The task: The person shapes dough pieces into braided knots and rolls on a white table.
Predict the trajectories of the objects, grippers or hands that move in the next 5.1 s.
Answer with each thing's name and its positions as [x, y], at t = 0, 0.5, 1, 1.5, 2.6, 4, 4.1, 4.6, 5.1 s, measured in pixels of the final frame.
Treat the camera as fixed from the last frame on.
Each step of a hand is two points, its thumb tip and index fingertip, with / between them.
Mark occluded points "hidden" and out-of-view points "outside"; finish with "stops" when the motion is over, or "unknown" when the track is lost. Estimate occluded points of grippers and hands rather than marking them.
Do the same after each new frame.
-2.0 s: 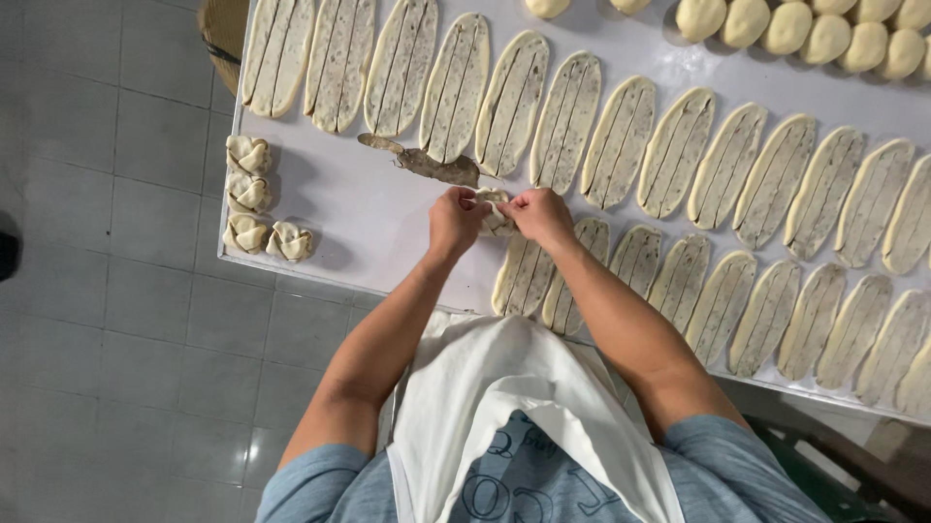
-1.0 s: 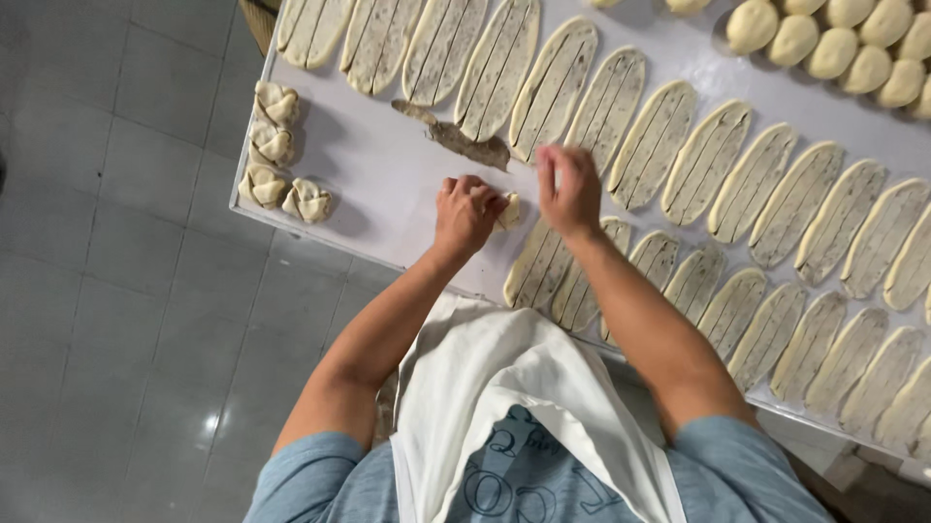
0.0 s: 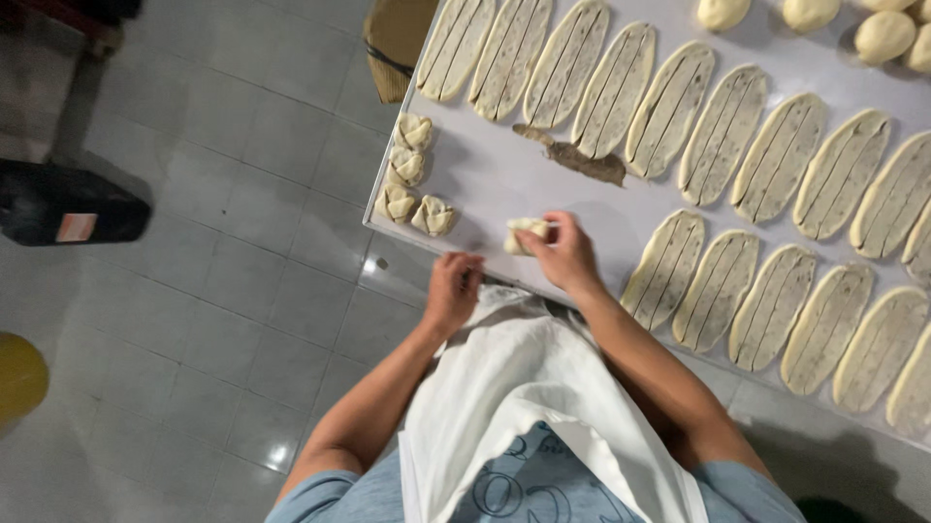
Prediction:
braided dough knot: [527, 235] [499, 251] [463, 238] stops
slit dough piece: [663, 269] [663, 269] [621, 255] [601, 236] [623, 240] [604, 227] [608, 228] [601, 239] [609, 235]
left hand: [477, 267]/[479, 260] [488, 282]/[487, 256] [590, 294]/[597, 292] [581, 239]/[580, 237] [607, 226]/[621, 217] [561, 211]/[563, 213] [579, 246]/[583, 239] [590, 242]/[612, 221] [597, 247]/[622, 216]
right hand: [522, 237]/[547, 222] [550, 260]/[562, 250] [632, 301]/[634, 298] [636, 228]/[649, 205] [649, 247]/[664, 256] [559, 307]/[555, 293] [562, 297]/[577, 268] [670, 234]/[687, 240] [657, 226]/[696, 222]

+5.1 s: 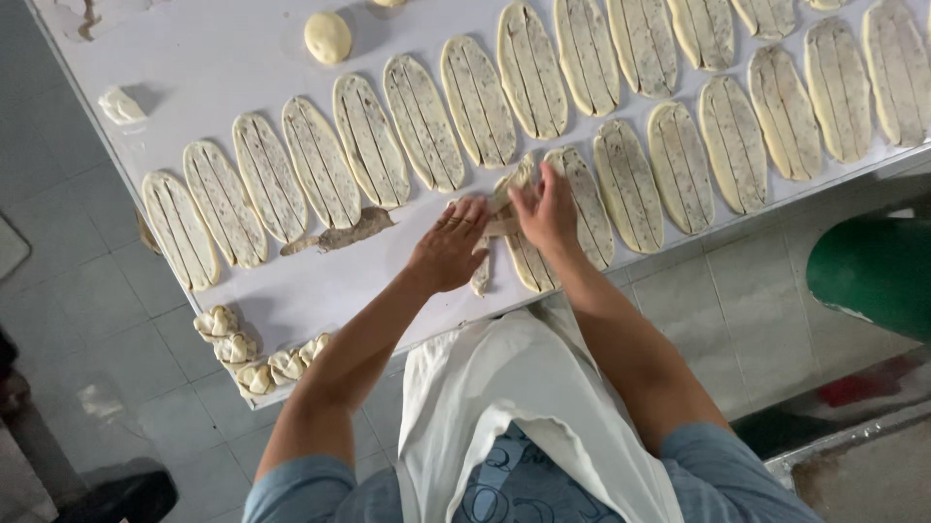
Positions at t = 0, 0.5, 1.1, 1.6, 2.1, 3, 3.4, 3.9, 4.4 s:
slit dough piece: [490, 227] [501, 233] [496, 219] [489, 218] [489, 220] [469, 217] [481, 229] [473, 207] [490, 258]
left hand: [479, 248]/[480, 209] [474, 235]/[499, 210] [489, 253]/[501, 220] [489, 249]/[513, 225] [507, 274]/[510, 250] [456, 250]/[449, 256] [459, 273]/[439, 257] [420, 227]/[408, 230] [422, 276]/[409, 278]
right hand: [513, 195]/[540, 168] [514, 266]/[511, 259] [547, 224]/[556, 216] [522, 255]/[516, 243] [528, 244]/[539, 246] [454, 252]/[460, 239] [462, 252]/[460, 232] [435, 216]/[444, 204] [439, 266]/[450, 244]

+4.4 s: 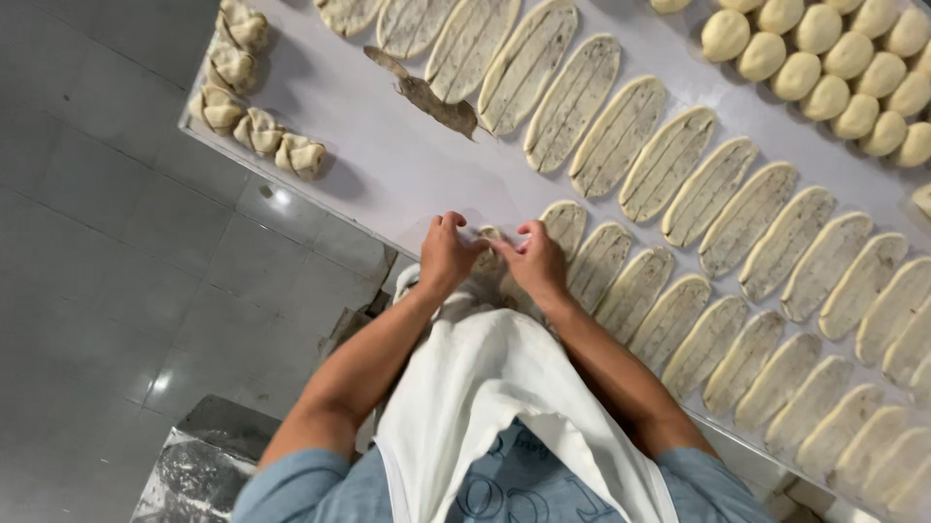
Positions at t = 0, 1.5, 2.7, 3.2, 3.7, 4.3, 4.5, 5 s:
slit dough piece: [490, 248] [479, 247] [294, 194] stops
slit dough piece: [550, 244] [550, 244] [550, 244] [550, 244] [550, 244] [510, 268] [519, 250] [529, 251]
left hand: [480, 234]/[465, 223] [464, 301]/[434, 254] [484, 430]/[481, 413] [529, 393]/[531, 384] [484, 342]/[486, 338] [490, 235]/[493, 239] [469, 193]/[472, 198] [546, 275]/[563, 266]
right hand: [498, 239]/[519, 230] [460, 258]/[484, 241] [534, 398]/[535, 396] [532, 391]/[539, 379] [526, 364]/[517, 355] [537, 324]/[530, 316] [598, 251]/[599, 246] [561, 279]/[551, 278]

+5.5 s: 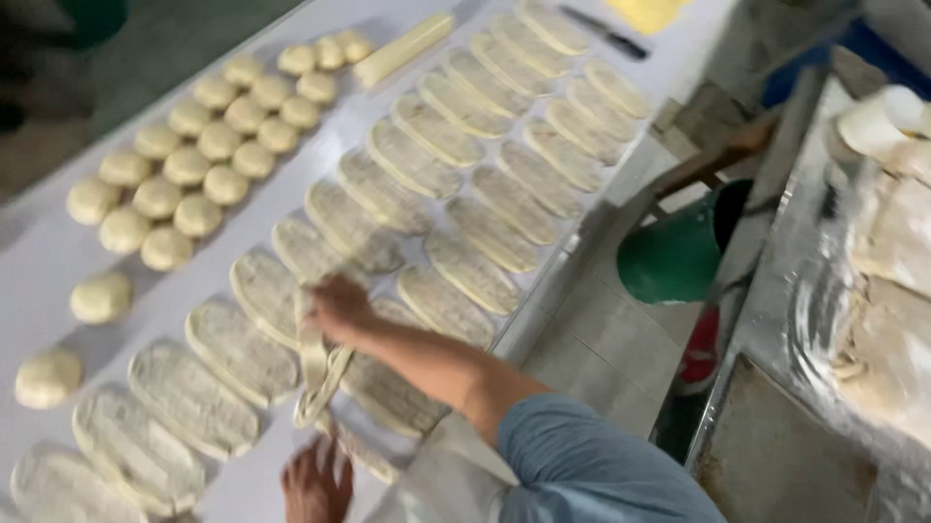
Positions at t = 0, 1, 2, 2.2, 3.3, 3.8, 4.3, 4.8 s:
slit dough piece: [323, 389] [324, 356] [348, 348] [360, 347] [351, 347] [342, 344] [308, 373] [263, 420]
left hand: [348, 458]/[338, 430] [247, 437]/[261, 431] [342, 372]/[322, 341] [345, 370]/[340, 331] [355, 370]/[355, 340] [379, 380]/[366, 358] [353, 391]/[334, 385] [284, 439]/[272, 438]
right hand: [306, 323]/[310, 294] [351, 415]/[327, 407] [360, 317]/[359, 297] [379, 371]/[359, 364] [379, 376]/[380, 366] [373, 334]/[386, 331] [353, 386]/[337, 393] [271, 432]/[269, 420]

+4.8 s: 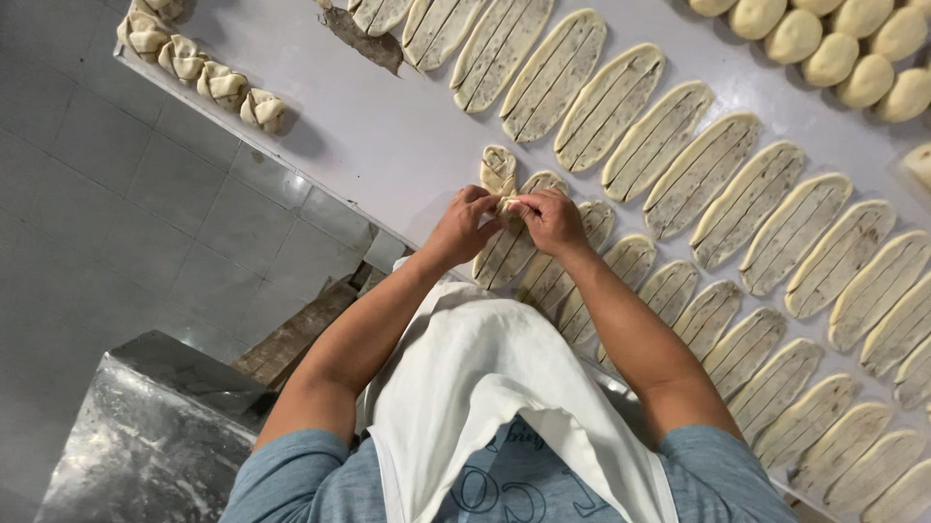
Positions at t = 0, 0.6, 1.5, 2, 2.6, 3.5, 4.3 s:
slit dough piece: [500, 183] [484, 204] [480, 231] [487, 235] [508, 218] [343, 168] [343, 168]
slit dough piece: [514, 240] [514, 240] [514, 240] [514, 240] [514, 240] [514, 240] [520, 203]
left hand: [504, 220]/[499, 206] [467, 229]/[469, 210] [461, 218]/[449, 206] [471, 247]/[474, 223] [415, 193]/[416, 184] [407, 192]/[395, 167] [516, 128]/[513, 134]
right hand: [510, 207]/[516, 200] [487, 233]/[489, 204] [474, 224]/[500, 214] [459, 163]/[472, 154] [506, 213]/[533, 204] [530, 254]/[536, 245] [661, 171]/[660, 171]

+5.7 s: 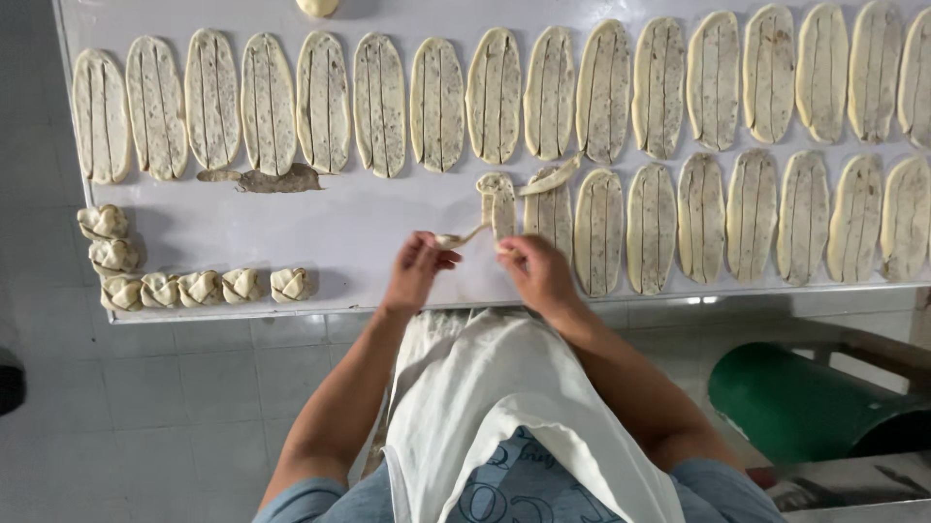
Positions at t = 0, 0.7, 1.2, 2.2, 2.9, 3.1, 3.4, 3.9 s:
slit dough piece: [499, 208] [521, 223] [527, 231] [532, 222] [529, 234] [531, 234] [526, 227] [526, 218]
left hand: [431, 243]/[436, 246] [480, 225]/[495, 210] [499, 246]/[509, 219] [480, 209]/[505, 185] [508, 251]/[536, 230] [510, 253]/[532, 233] [505, 255]/[530, 237] [524, 272]/[539, 255]
right hand: [499, 257]/[504, 242] [576, 222]/[582, 219] [566, 200]/[586, 198] [521, 261]/[523, 255] [545, 275]/[545, 265] [528, 293]/[523, 278] [540, 258]/[543, 253] [557, 257]/[560, 244]

